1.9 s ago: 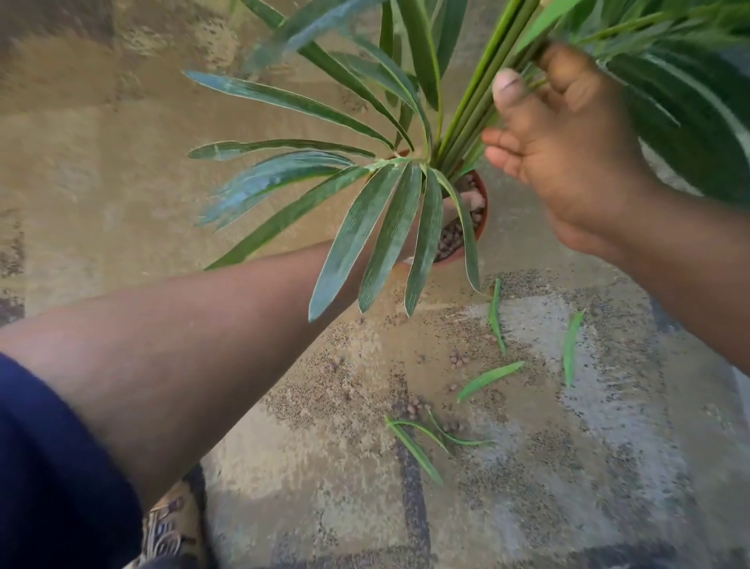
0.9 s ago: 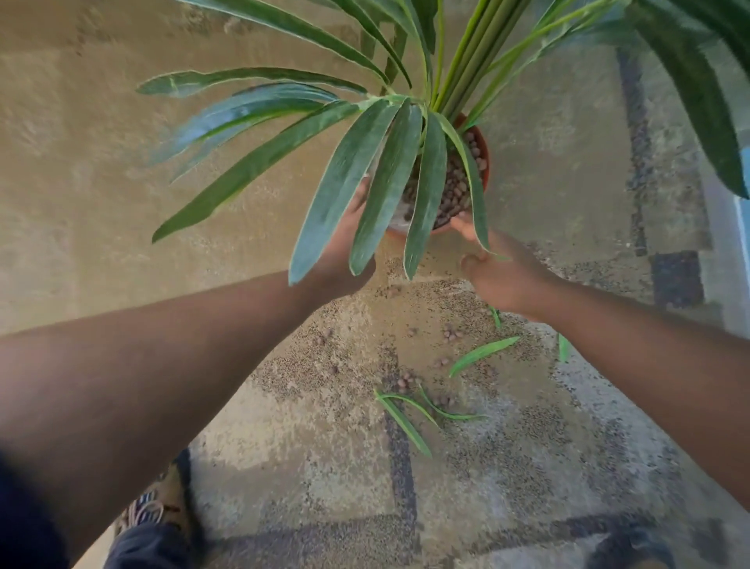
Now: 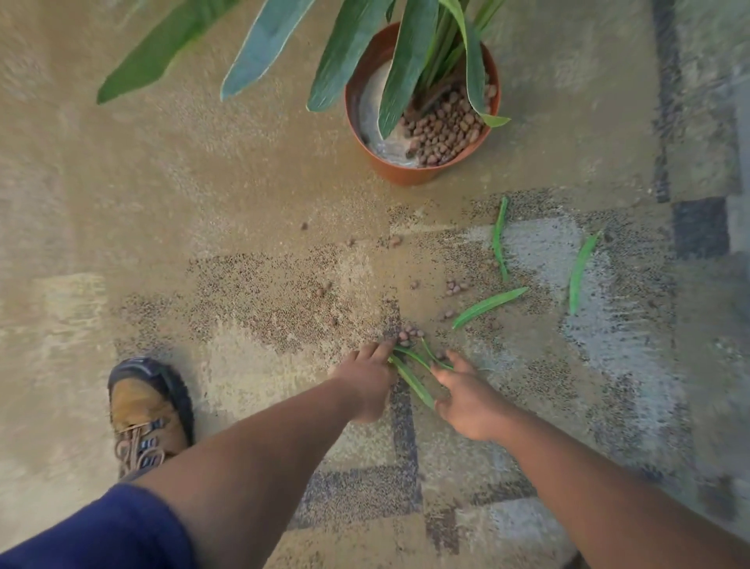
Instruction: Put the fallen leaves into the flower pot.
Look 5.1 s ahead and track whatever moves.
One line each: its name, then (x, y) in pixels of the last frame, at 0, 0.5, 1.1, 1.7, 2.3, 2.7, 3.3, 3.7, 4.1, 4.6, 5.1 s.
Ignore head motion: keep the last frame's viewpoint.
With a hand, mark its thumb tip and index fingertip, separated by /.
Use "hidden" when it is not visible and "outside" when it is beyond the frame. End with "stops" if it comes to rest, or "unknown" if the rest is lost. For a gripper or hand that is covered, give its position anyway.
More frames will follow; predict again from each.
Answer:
forked green leaf: (411, 375) (410, 365) (416, 372) (415, 362) (430, 228) (502, 115) (449, 128) stops
thin dark green leaf: (434, 357) (428, 350) (429, 352) (448, 346) (433, 291) (470, 196) (429, 125) stops
broad green leaf: (489, 305) (489, 305) (489, 305) (489, 305) (489, 305) (489, 305) (489, 305) (489, 305) (489, 305) (502, 306) (437, 257)
slender green leaf: (498, 237) (498, 237) (498, 237) (498, 237) (498, 237) (498, 237) (498, 237) (498, 237) (498, 237) (498, 237) (510, 227)
curved green leaf: (579, 271) (579, 271) (579, 271) (579, 271) (579, 271) (579, 271) (579, 271) (579, 271) (579, 271) (570, 264) (498, 234)
left hand: (371, 400)/(394, 367) (380, 377)/(388, 357) (358, 386)/(386, 365) (376, 389)/(384, 361) (421, 283)/(424, 294) (457, 185)/(448, 178) (398, 233)/(408, 192) (413, 342)/(428, 314) (463, 354)/(482, 319) (450, 355)/(470, 314) (435, 308)/(425, 281)
right hand: (437, 401)/(434, 361) (453, 402)/(433, 359) (467, 401)/(434, 354) (459, 398)/(455, 381) (435, 270)/(420, 257) (452, 164)/(442, 160) (499, 249)/(493, 223) (508, 347)/(506, 305) (542, 327)/(553, 293) (540, 303)/(543, 292) (496, 284)/(494, 273)

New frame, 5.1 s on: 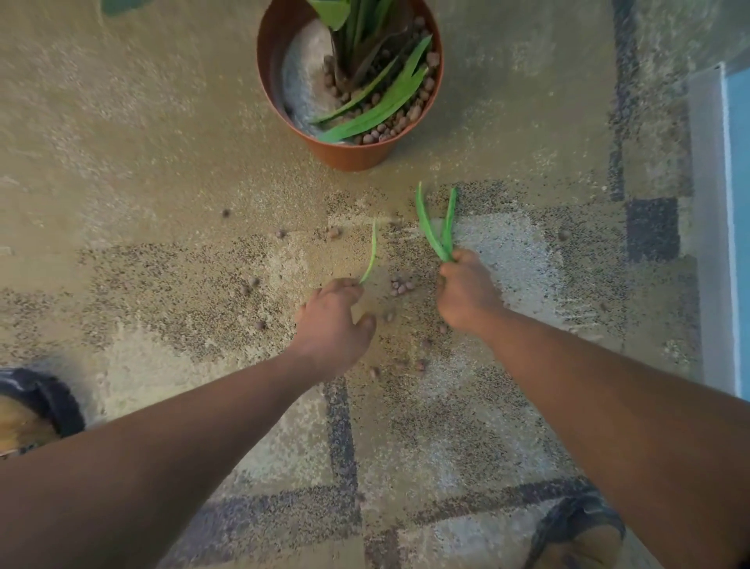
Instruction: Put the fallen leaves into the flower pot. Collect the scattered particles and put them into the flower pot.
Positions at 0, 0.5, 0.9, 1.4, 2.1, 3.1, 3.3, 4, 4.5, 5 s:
broad green leaf: (373, 252) (373, 253) (383, 174) (382, 91) (373, 125) (349, 125) stops
slender green leaf: (450, 219) (459, 232) (421, 173) (361, 114) (368, 120) hidden hidden hidden hidden hidden
curved green leaf: (428, 225) (440, 232) (397, 171) (375, 79) (375, 105) hidden hidden hidden hidden hidden
left hand: (371, 311)/(363, 279) (379, 295)/(366, 278) (431, 228)/(423, 251) (310, 107)/(311, 121) (345, 134)/(341, 126) (399, 315)/(436, 273) (402, 324)/(430, 275) (406, 339)/(428, 279) (399, 337)/(423, 271) (375, 322)/(403, 275)
right hand: (443, 284)/(443, 272) (450, 288)/(447, 290) (399, 261)/(401, 270) (386, 145)/(392, 110) (427, 150)/(429, 94) (565, 288)/(559, 228) (576, 271)/(561, 231) (603, 310)/(607, 297) (585, 310)/(578, 320) (440, 239)/(441, 237)

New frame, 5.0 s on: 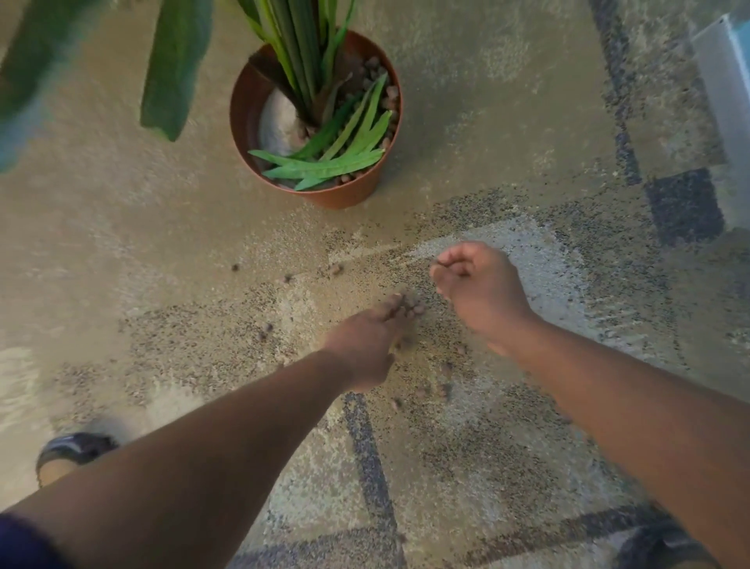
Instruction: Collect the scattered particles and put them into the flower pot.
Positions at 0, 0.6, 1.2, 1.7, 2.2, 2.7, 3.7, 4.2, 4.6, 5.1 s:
small bunch of clay pebbles: (364, 372) (364, 372) (364, 372) (385, 357) (365, 358) (355, 364) (310, 171) (327, 155) stops
left hand: (386, 352)/(408, 300) (360, 350)/(369, 293) (346, 338)/(372, 310) (406, 358)/(416, 356) (376, 363)/(381, 367) (351, 373)/(360, 368) (298, 165)/(309, 148) (322, 325)/(335, 317) (384, 388)/(393, 369) (366, 372)/(384, 375)
right hand: (430, 262)/(430, 260) (391, 162)/(385, 140) (460, 359)/(456, 353) (427, 375)/(431, 366) (433, 392)/(439, 361) (439, 389)/(434, 380) (353, 172)/(352, 145) (421, 315)/(412, 304) (392, 411)/(414, 384) (398, 410)/(395, 401)

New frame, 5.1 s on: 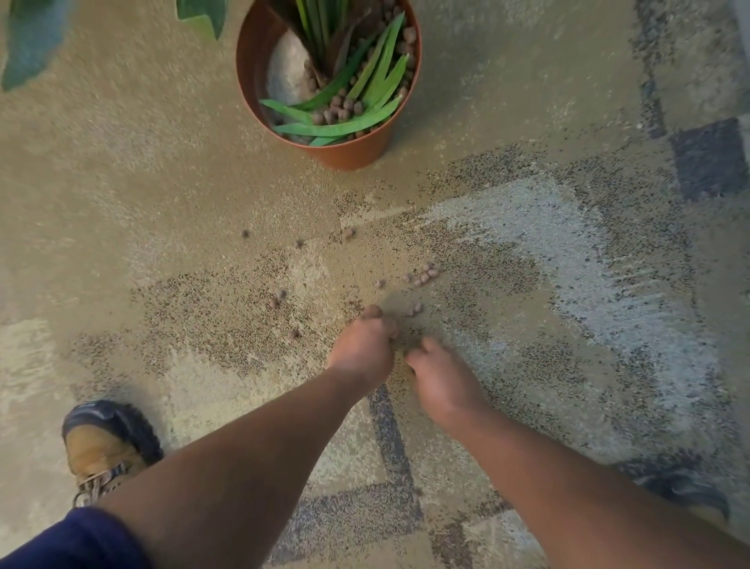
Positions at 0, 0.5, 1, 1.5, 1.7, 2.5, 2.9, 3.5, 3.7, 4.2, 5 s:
cluster of clay pebbles: (422, 275) (422, 275) (422, 275) (422, 275) (422, 275) (422, 275) (432, 280) (432, 286) (432, 290) (439, 301) (366, 108)
left hand: (382, 335)/(400, 339) (364, 356)/(375, 357) (389, 296)/(391, 287) (327, 114)/(321, 106) (337, 207)/(337, 196) (379, 297)/(389, 265) (376, 286)/(387, 286) (376, 290)/(391, 300) (373, 293)/(391, 303) (378, 304)/(391, 309) (335, 107)/(329, 95)
right hand: (414, 372)/(411, 363) (445, 367)/(423, 351) (426, 284)/(428, 277) (386, 142)/(383, 106) (430, 229)/(421, 208) (455, 307)/(420, 258) (439, 321)/(427, 301) (440, 313)/(425, 292) (444, 317)/(425, 295) (441, 329)/(425, 308) (357, 105)/(367, 92)

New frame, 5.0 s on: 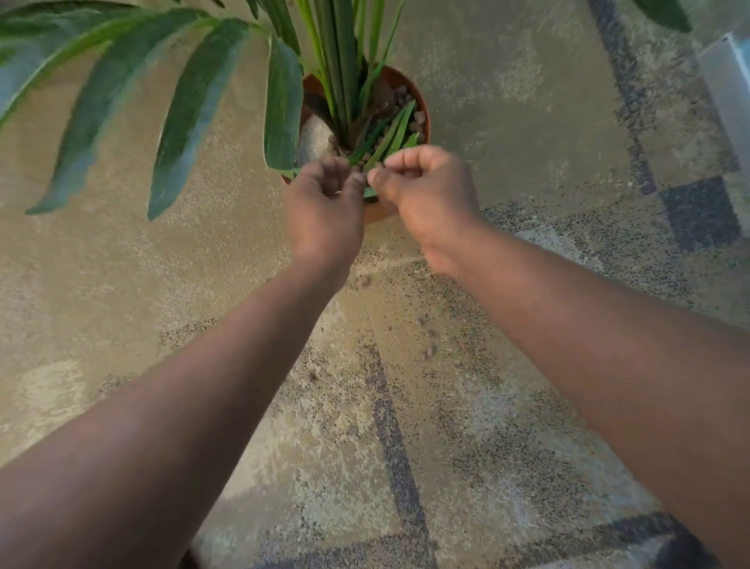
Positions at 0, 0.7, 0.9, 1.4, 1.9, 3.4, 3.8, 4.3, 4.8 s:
cluster of clay pebbles: (382, 176) (367, 173) (367, 173) hidden hidden hidden hidden hidden hidden
left hand: (357, 179)/(352, 170) (377, 264)/(388, 236) (355, 305)/(375, 261) (346, 317)/(378, 269) (327, 310)/(346, 315) (333, 386)/(308, 355) (316, 377)/(321, 373) (302, 362)/(299, 348) (314, 358)/(322, 349)
right hand: (376, 178)/(385, 167) (462, 252)/(462, 216) (463, 257)/(453, 206) (465, 247)/(441, 208) (488, 266)/(476, 267) (415, 364)/(425, 358) (428, 372)/(433, 378) (441, 366)/(442, 366) (425, 366)/(424, 362)

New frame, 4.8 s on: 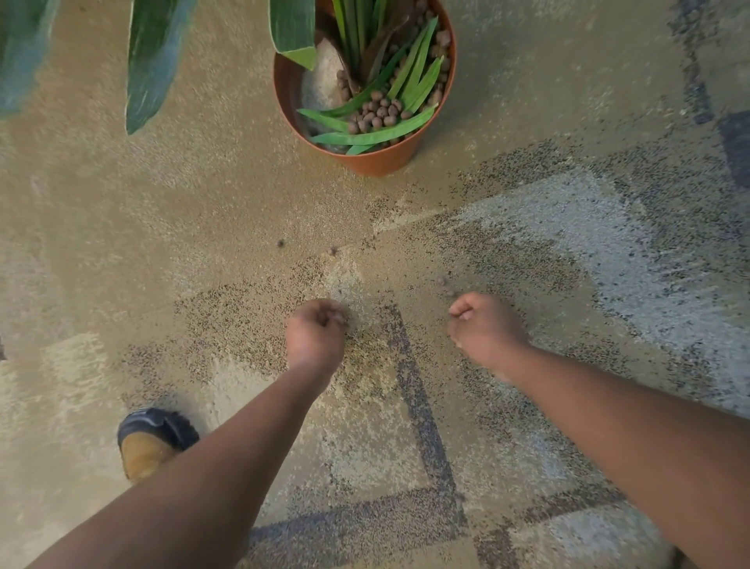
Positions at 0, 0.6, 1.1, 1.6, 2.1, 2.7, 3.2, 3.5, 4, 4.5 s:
dark clay pebble: (281, 243) (281, 243) (281, 243) (281, 243) (281, 243) (281, 243) (280, 243) (295, 267) (349, 199) hidden
left hand: (333, 321)/(342, 311) (353, 105)/(353, 106) (327, 214)/(324, 191) (341, 310)/(336, 295) (342, 266)/(337, 243) (292, 256)/(291, 260) (288, 252)/(290, 247) (305, 276)/(304, 271) (378, 211)/(376, 192) (359, 153)/(349, 139)
right hand: (450, 324)/(449, 321) (400, 119)/(407, 89) (465, 258)/(457, 232) (460, 306)/(442, 273) (455, 307)/(435, 298) (455, 306)/(449, 299) (442, 310)/(439, 296) (437, 304)/(435, 291) (420, 224)/(422, 209) (408, 204)/(410, 167)

